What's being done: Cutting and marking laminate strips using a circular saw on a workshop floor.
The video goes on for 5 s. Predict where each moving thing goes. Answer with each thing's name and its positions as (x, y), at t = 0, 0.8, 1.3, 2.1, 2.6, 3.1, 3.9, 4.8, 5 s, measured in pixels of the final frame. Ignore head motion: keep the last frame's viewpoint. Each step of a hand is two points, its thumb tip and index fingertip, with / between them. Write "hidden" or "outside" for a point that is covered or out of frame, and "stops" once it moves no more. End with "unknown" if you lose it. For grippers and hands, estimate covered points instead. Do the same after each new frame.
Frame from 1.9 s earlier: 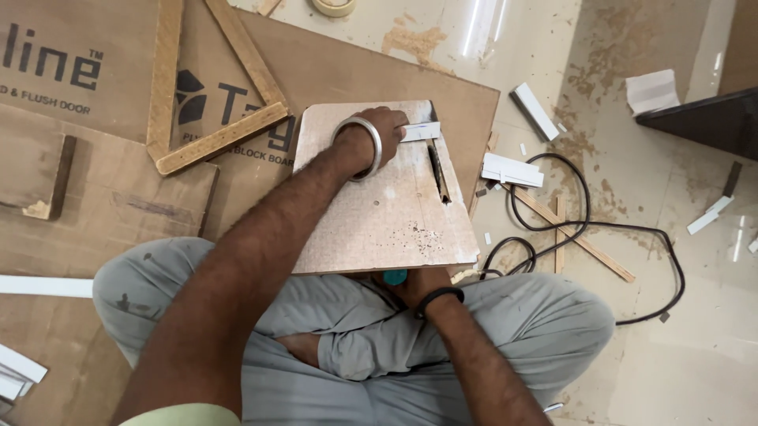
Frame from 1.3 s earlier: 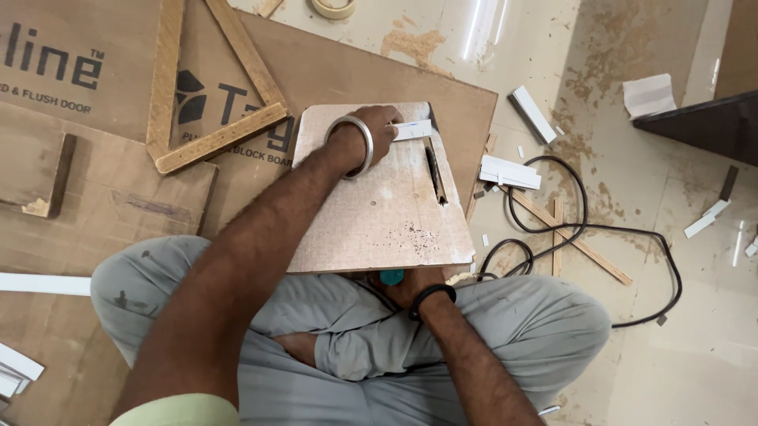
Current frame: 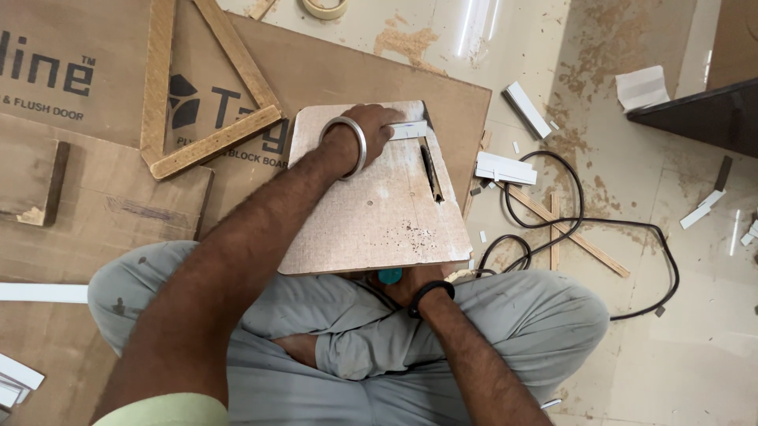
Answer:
short white laminate strip: (405, 130) (410, 130) (410, 129) (408, 134) (410, 134) (412, 138) (415, 141) (422, 145) (423, 148)
left hand: (390, 129)/(397, 114) (396, 128)/(397, 128) (393, 128)/(396, 127) (392, 134)/(397, 134) (394, 133)/(400, 137) (395, 136)/(401, 141) (399, 140)/(402, 136) (407, 144)/(406, 151) (407, 147)/(408, 154)

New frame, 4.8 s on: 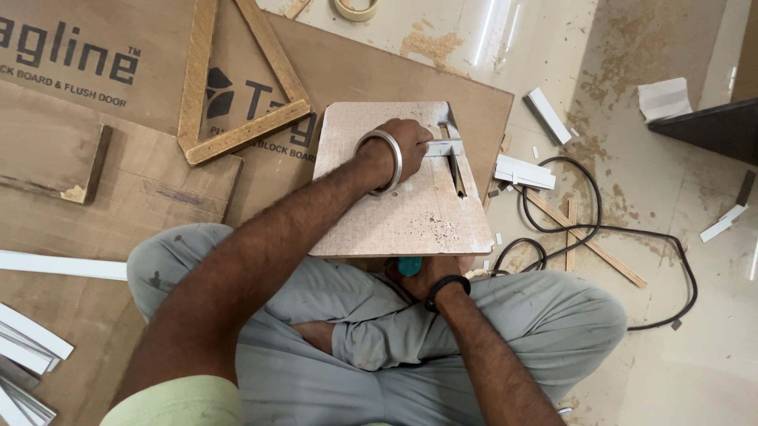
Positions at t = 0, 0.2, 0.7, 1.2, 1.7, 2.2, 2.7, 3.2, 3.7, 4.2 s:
short white laminate strip: (441, 148) (442, 151) (444, 155) (441, 129) (447, 129) stops
left hand: (426, 146)/(424, 154) (426, 149)/(426, 156) (428, 153)/(427, 160) (427, 130)/(428, 134) (435, 127)/(433, 130) (434, 131)/(430, 137) (433, 130)/(431, 133) (433, 131)/(432, 135) (432, 133)/(440, 133) (431, 135)/(440, 134)

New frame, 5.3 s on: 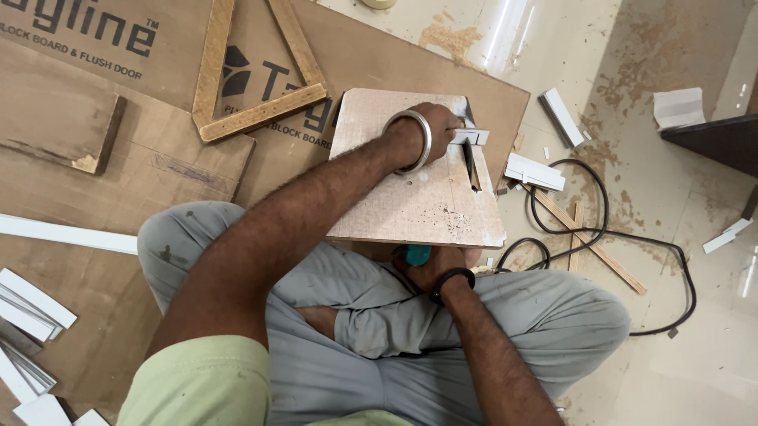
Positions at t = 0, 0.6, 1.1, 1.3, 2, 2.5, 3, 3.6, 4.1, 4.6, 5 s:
short white laminate strip: (467, 137) (470, 144) (472, 147) (472, 149) (466, 119) (462, 121) (464, 124) (464, 126) (463, 130) stops
left hand: (450, 136)/(458, 136) (451, 142)/(452, 145) (453, 145)/(454, 151) (454, 145)/(455, 147) (452, 117)/(448, 122) (449, 119)/(449, 124) (450, 121)/(446, 130) (448, 124)/(450, 128) (446, 126)/(448, 132) (446, 129)/(446, 134) (447, 132)/(445, 140)

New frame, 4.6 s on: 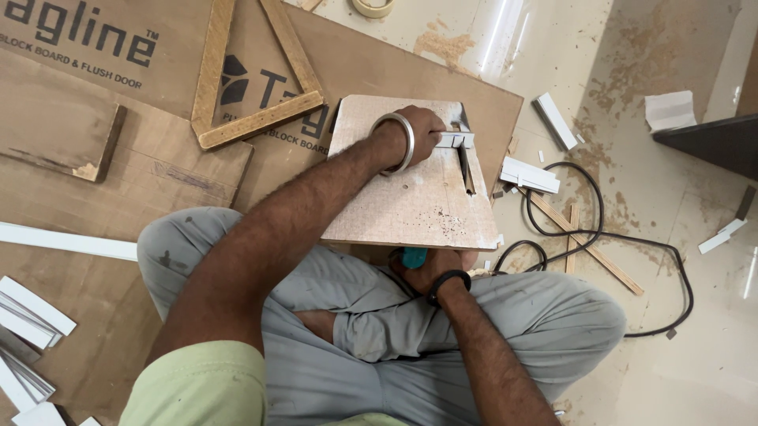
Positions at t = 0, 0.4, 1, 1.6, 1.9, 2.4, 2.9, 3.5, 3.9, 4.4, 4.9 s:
short white laminate strip: (452, 140) (453, 143) (455, 145) (458, 147) (458, 149) (457, 149) (460, 150) (454, 136) (456, 125) (457, 129) (457, 135)

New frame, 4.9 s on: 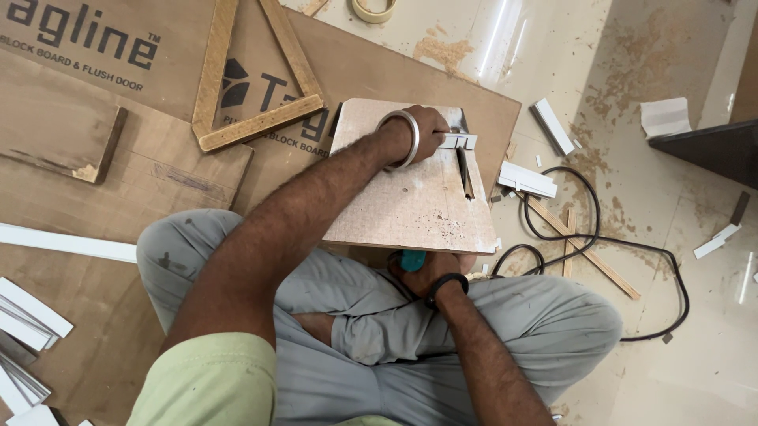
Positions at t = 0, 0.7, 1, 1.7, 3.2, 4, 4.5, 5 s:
right hand: (390, 266)/(416, 242) (392, 263)/(414, 238) (392, 258)/(412, 234) (395, 256)/(415, 232) (390, 258)/(410, 238) (391, 259)/(418, 230) (393, 258)/(417, 225) (394, 251)/(414, 226)

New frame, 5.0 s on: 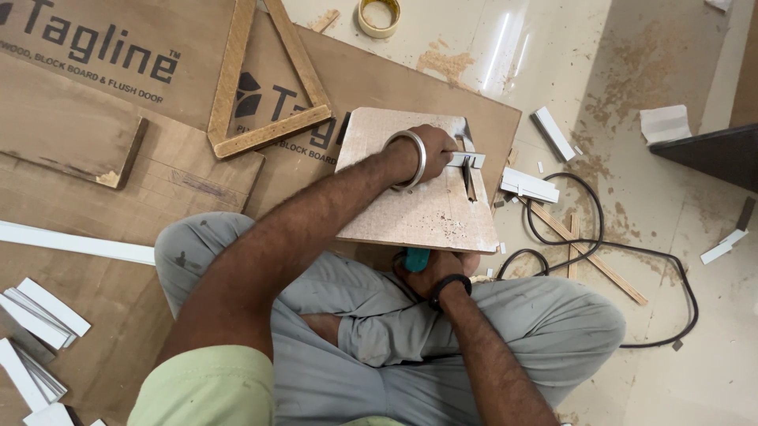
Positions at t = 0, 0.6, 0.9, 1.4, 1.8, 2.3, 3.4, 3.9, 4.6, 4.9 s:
short white laminate strip: (464, 160) (465, 162) (465, 163) (462, 154) (460, 145) (461, 145) (461, 150) stops
left hand: (450, 158)/(452, 160) (450, 160)/(447, 165) (450, 160)/(451, 160) (448, 152)/(451, 152) (448, 142)/(448, 144) (448, 143)/(449, 145) (447, 149)/(448, 150) stops

